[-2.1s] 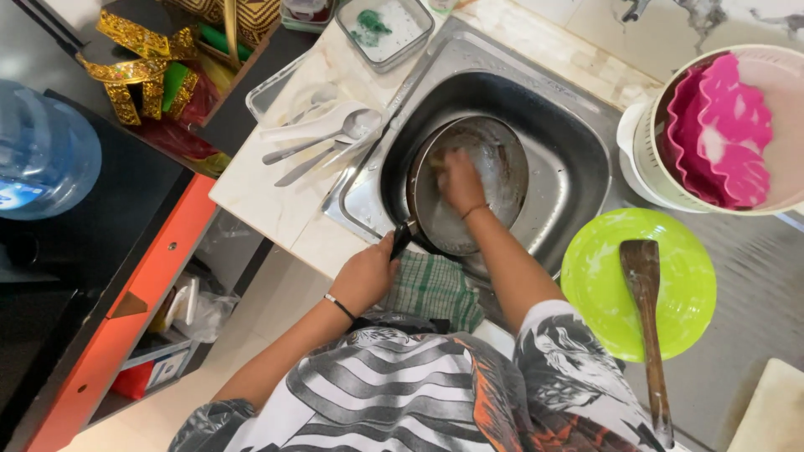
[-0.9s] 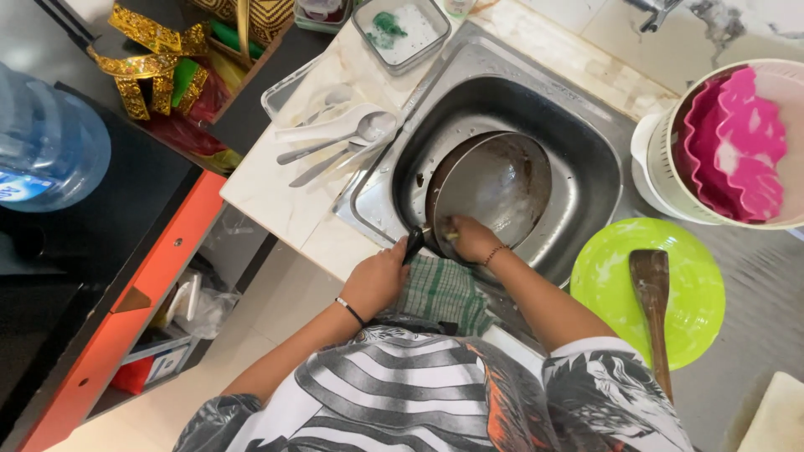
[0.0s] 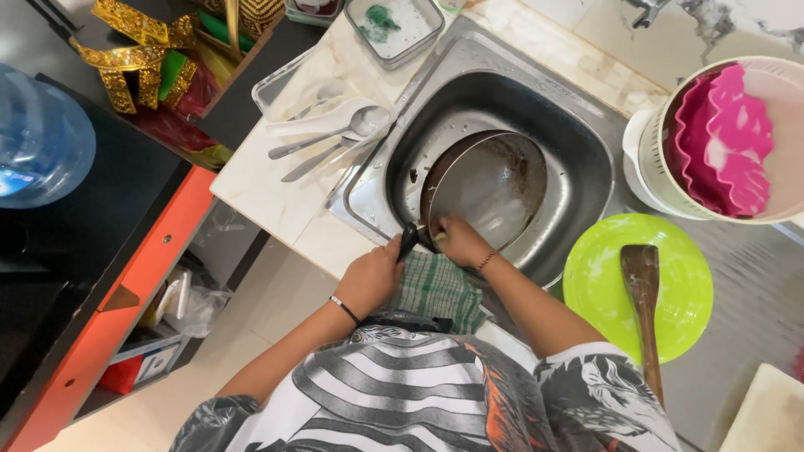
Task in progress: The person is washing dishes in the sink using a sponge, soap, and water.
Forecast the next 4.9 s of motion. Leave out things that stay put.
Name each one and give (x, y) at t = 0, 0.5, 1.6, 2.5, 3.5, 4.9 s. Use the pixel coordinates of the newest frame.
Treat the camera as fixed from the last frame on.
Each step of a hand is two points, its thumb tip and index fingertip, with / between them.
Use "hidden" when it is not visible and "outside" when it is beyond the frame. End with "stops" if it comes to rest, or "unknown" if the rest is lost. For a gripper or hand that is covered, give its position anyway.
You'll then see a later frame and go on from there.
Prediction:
metal frying pan with black handle: (484, 195) (484, 197) (485, 187) (508, 182) (504, 182) (503, 178)
yellow and green sponge: (441, 235) (449, 232) (481, 204) (427, 196) (413, 219) (468, 172)
left hand: (400, 266)/(395, 237) (401, 267)/(397, 237) (407, 235)/(404, 240) (423, 195)/(427, 213) (397, 175)/(420, 215) (411, 224)/(416, 226)
right hand: (442, 240)/(444, 227) (458, 230)/(454, 227) (487, 192)/(480, 183) (430, 175)/(427, 183) (423, 208)/(417, 198) (462, 203)/(455, 191)

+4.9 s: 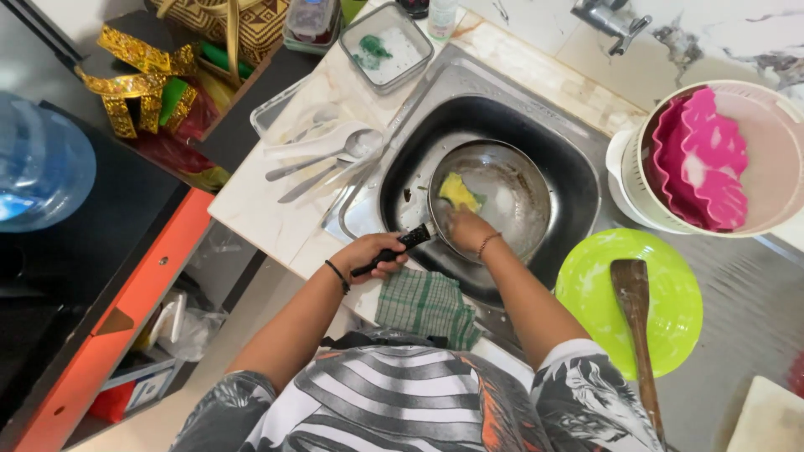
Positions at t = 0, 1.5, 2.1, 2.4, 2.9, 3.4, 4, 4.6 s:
yellow and green sponge: (457, 193) (490, 176) (438, 212) (471, 188) (476, 183) (480, 186) (471, 218) (445, 230)
left hand: (401, 245)/(406, 247) (397, 257)/(413, 239) stops
right hand: (452, 224)/(445, 211) (489, 182)/(498, 175) (445, 212)/(447, 204) (479, 194)/(486, 175) (482, 187)/(478, 182) (490, 192)/(491, 181) (475, 236)/(479, 226) (447, 236)/(451, 233)

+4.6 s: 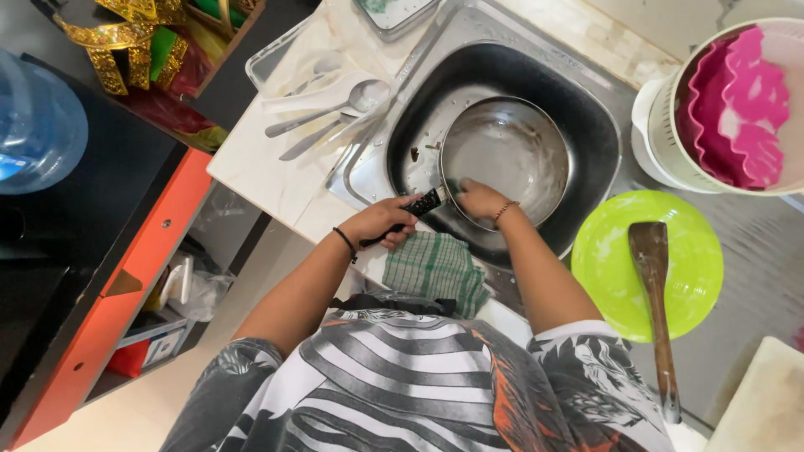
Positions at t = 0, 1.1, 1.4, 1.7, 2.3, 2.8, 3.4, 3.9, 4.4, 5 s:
metal frying pan with black handle: (504, 164) (486, 170) (478, 173) (451, 153) (454, 146) (454, 150) (468, 149) stops
yellow and green sponge: (456, 190) (476, 184) (411, 34) outside stops
left hand: (410, 223)/(426, 195) (403, 216)/(420, 197) (390, 217)/(412, 202) (364, 180)/(386, 173) (359, 171)/(383, 167) (361, 188)/(370, 167) (466, 80)/(470, 80) (469, 91)/(475, 89) (455, 94)/(465, 87) (395, 166)/(393, 153)
right hand: (460, 195)/(464, 191) (482, 186)/(486, 179) (418, 26)/(416, 24) outside outside (488, 57)/(477, 74) (471, 88)/(458, 97) (476, 107)/(462, 103) (470, 91)/(461, 93) (438, 201)/(429, 187)

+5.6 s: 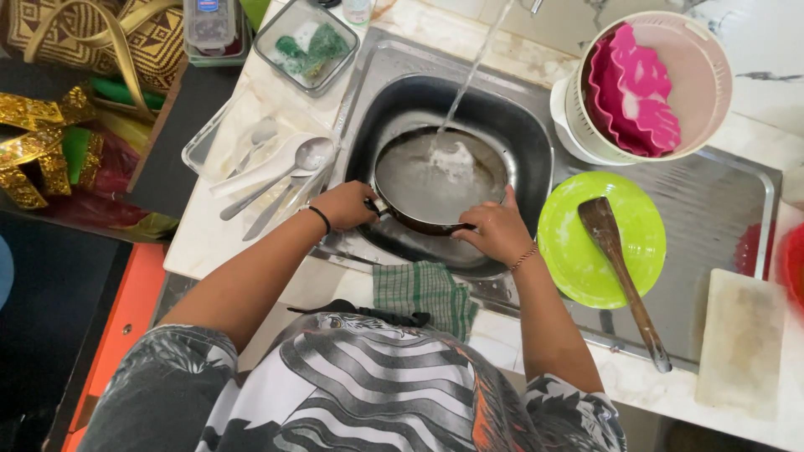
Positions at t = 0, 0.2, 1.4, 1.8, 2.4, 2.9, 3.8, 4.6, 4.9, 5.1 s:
metal frying pan with black handle: (441, 180) (450, 191) (444, 151) (436, 157) (431, 181) (433, 179) (441, 171) (439, 146) stops
left hand: (376, 222)/(374, 202) (383, 232)/(386, 216) (357, 207)/(364, 179) (351, 208)/(359, 178) (351, 221)/(362, 198) (353, 233)/(363, 211) (387, 228)/(388, 209) (413, 161)/(411, 172) (409, 149)/(408, 164) (408, 154)/(410, 173)
right hand: (457, 238)/(466, 232) (467, 226)/(473, 210) (404, 234)/(404, 210) (436, 219)/(443, 206) (465, 201)/(475, 163) (447, 223)/(458, 216) (430, 114)/(459, 120) (416, 78)/(446, 91) (418, 74)/(445, 88) (419, 69)/(435, 86)

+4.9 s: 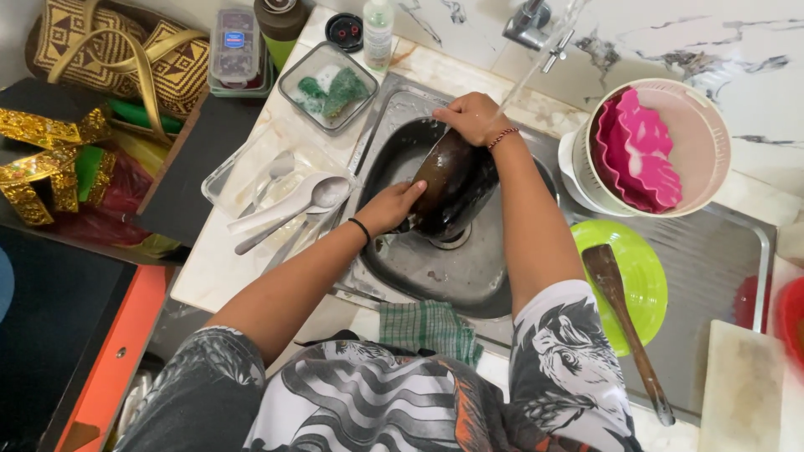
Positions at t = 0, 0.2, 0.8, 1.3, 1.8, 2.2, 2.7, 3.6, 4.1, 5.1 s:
metal frying pan with black handle: (452, 185) (454, 183) (464, 214) (459, 201) (477, 194) (469, 206) (480, 232) (476, 224) (480, 188) (464, 209)
left hand: (423, 184)/(419, 196) (421, 188)/(420, 205) (426, 253)/(413, 244) (408, 255)/(412, 231) (425, 251)/(430, 206) (453, 198)/(465, 176) (540, 107)/(524, 117) (480, 153)/(499, 144) (399, 232)/(417, 243) (389, 290)/(396, 273)
right hand: (436, 114)/(460, 129) (437, 110)/(451, 126) (491, 158)/(493, 165) (487, 224)/(494, 223) (441, 255)/(440, 219) (465, 213)/(477, 194) (470, 202)/(475, 184) (469, 204)/(468, 194) (437, 233)/(423, 214) (420, 216)/(427, 176)

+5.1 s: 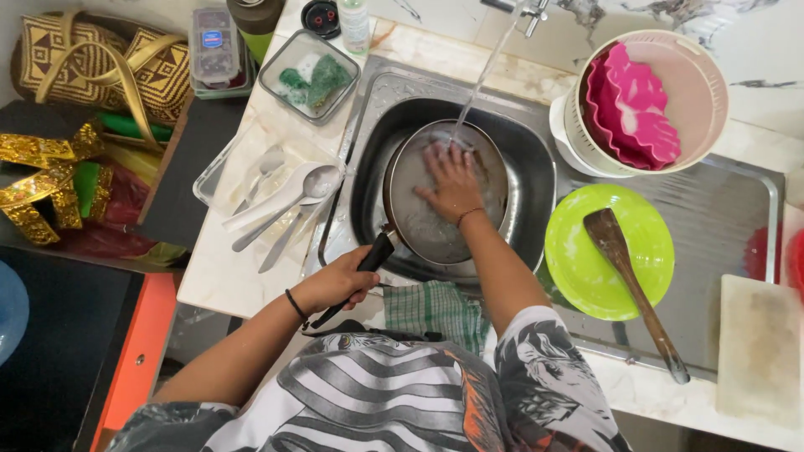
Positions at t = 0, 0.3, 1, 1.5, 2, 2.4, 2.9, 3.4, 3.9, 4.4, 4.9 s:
metal frying pan with black handle: (446, 192) (434, 193) (443, 194) (453, 187) (442, 193) (439, 192) (458, 249) (459, 232) (459, 229) (463, 221) (461, 200)
chrome faucet handle: (535, 16) (535, 16) (535, 16) (535, 16) (535, 16) (535, 16) (535, 16) (535, 16) (527, 5) outside hidden
left hand: (378, 282)/(385, 264) (382, 275)/(381, 263) (381, 278)/(386, 264) (376, 283)/(388, 248) (373, 278)/(384, 253) (365, 265)/(372, 262) (362, 268)/(401, 287) (363, 282)/(399, 290) (378, 287)/(398, 288) (385, 278)/(408, 281) (405, 267)/(431, 269)
right hand: (408, 204)/(411, 162) (414, 233)/(438, 209) (426, 264)/(419, 253) (426, 247)/(425, 226) (439, 257)/(436, 255) (451, 262)/(459, 259) (467, 217)/(480, 216) (469, 143)/(472, 141) (528, 5)/(537, 0) outside (448, 265)/(435, 272)

